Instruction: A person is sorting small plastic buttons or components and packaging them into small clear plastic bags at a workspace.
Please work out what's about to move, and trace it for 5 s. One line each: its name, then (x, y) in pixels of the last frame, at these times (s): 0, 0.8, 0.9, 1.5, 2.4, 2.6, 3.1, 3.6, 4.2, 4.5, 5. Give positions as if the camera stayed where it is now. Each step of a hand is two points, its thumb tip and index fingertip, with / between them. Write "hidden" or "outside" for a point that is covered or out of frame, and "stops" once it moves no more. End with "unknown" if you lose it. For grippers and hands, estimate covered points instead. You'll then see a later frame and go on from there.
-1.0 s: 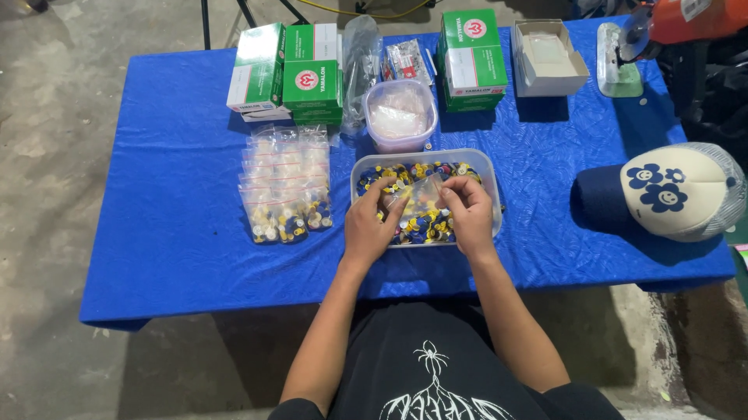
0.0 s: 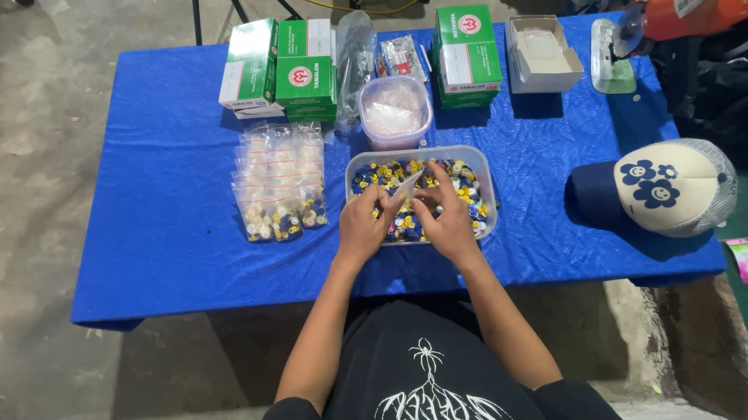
small clear plastic zip bag: (404, 190) (402, 182) (402, 180) (405, 211) (400, 232) (399, 234) (396, 238) (396, 240) (396, 242) (413, 200) (410, 194)
left hand: (405, 198)/(386, 209) (408, 202)/(392, 213) (408, 201)/(395, 207) (397, 203)/(392, 211) (408, 210)/(389, 227) (407, 211)/(388, 229) (406, 216)/(388, 233) (406, 220)/(388, 235) (407, 222)/(388, 235) (404, 206)/(395, 212) (392, 189)/(380, 180)
right hand: (414, 200)/(428, 161) (433, 205)/(428, 176) (433, 206)/(428, 176) (421, 196)/(427, 174) (407, 211)/(414, 213) (405, 213)/(409, 211) (406, 215)/(410, 209) (403, 217)/(407, 211) (403, 220)/(406, 219) (430, 193)/(432, 195) (432, 192)/(436, 198)

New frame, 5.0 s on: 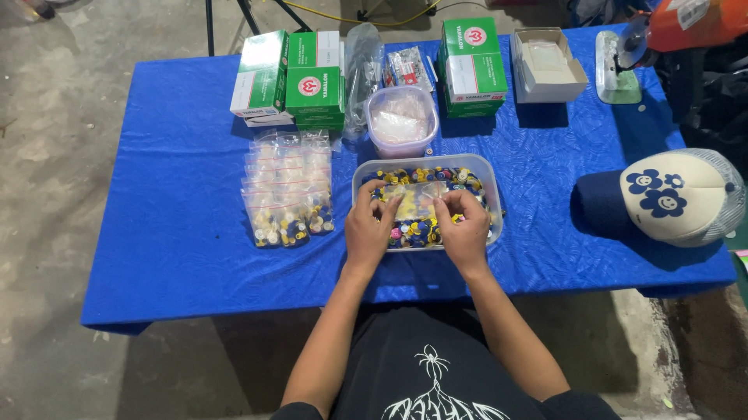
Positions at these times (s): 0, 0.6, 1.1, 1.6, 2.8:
small clear plastic zip bag: (415, 201) (409, 207) (404, 213) stops
left hand: (398, 196)/(385, 187) (414, 232)/(413, 187) (417, 229)/(411, 191) (411, 231)/(413, 198) (414, 224)/(407, 195)
right hand: (437, 199)/(441, 205) (414, 210)/(418, 209) (404, 220)/(407, 213) (404, 221)/(406, 214) (412, 217)/(411, 220)

